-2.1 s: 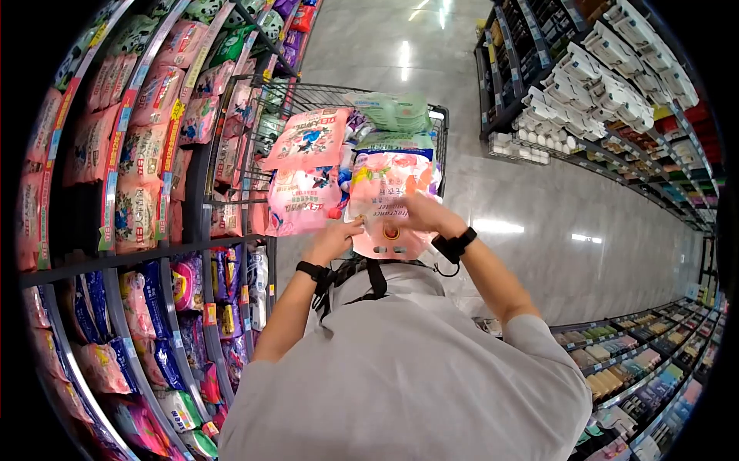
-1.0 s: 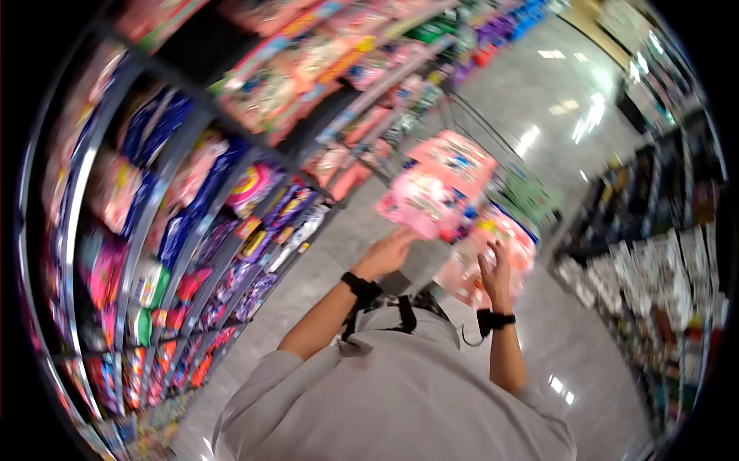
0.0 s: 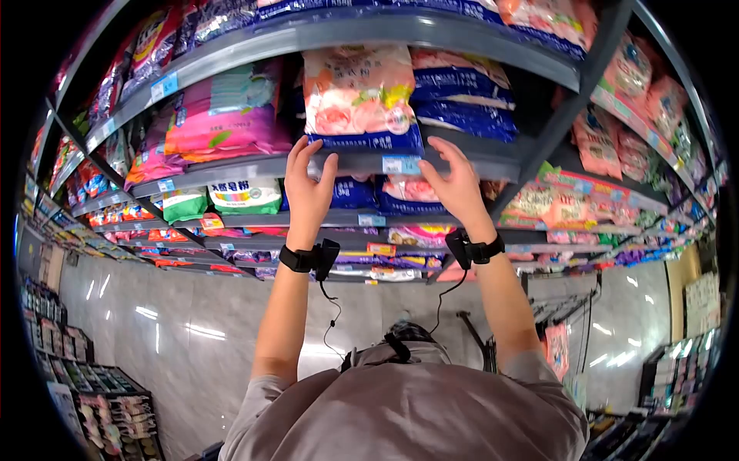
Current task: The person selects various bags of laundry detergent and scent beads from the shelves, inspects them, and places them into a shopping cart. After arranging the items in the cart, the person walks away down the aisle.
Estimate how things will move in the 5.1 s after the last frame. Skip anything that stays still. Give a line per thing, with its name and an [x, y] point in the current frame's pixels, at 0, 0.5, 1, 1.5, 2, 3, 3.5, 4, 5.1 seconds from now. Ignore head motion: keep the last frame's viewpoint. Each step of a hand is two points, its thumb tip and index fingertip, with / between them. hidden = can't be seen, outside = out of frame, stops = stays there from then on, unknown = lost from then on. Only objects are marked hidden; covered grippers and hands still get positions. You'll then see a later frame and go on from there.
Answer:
pink floral detergent pouch with blue base: [360, 98] [358, 97] [360, 120] [450, 209] [521, 366] [587, 415] [620, 409] [558, 411] [560, 403]
left hand: [336, 157]/[315, 136] [347, 114]/[320, 104] [344, 154]/[320, 146] [413, 249]/[383, 237] [503, 374]/[504, 362] [599, 404]/[617, 388] [626, 396]/[628, 393] [548, 409]/[550, 405] [491, 399]/[493, 391]
right hand: [423, 160]/[433, 137] [383, 130]/[397, 106] [392, 171]/[410, 151] [435, 289]/[460, 274] [561, 364]/[562, 366] [617, 421]/[613, 416] [627, 423]/[625, 418] [555, 429]/[554, 424] outside

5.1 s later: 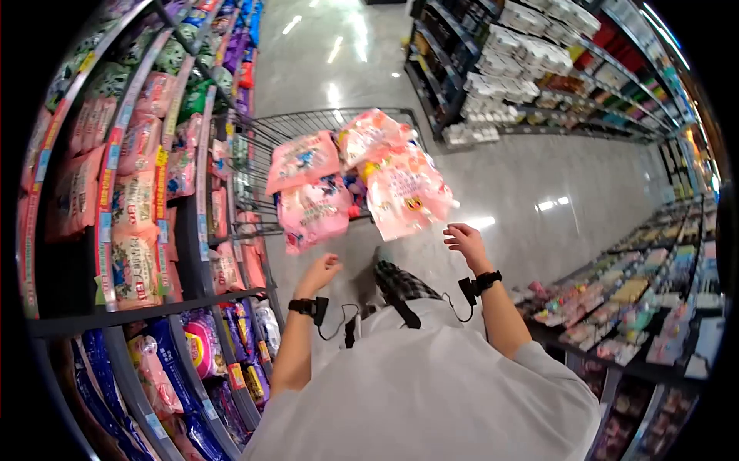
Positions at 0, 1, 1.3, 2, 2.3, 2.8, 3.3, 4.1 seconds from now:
left hand: [342, 262]/[337, 254] [524, 251]/[517, 241] [544, 214]/[537, 207] [499, 111]/[492, 110] [463, 63]/[452, 63] [414, 48]/[409, 53] [378, 43]/[374, 49] [311, 31]/[310, 35]
right hand: [451, 224]/[448, 223] [555, 263]/[549, 262] [563, 253]/[560, 252] [535, 112]/[530, 114] [471, 61]/[466, 65] [391, 25]/[387, 29] [389, 6]/[388, 8] outside

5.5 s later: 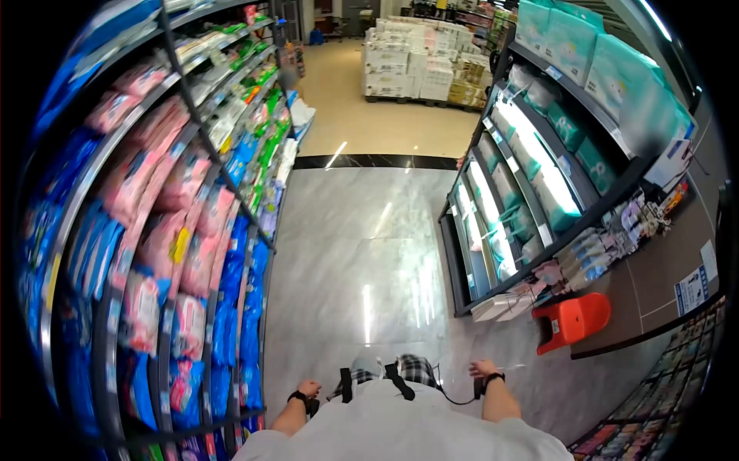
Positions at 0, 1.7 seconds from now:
left hand: [321, 381]/[320, 383] [367, 123]/[370, 125]
right hand: [471, 360]/[471, 362] [437, 174]/[434, 172]

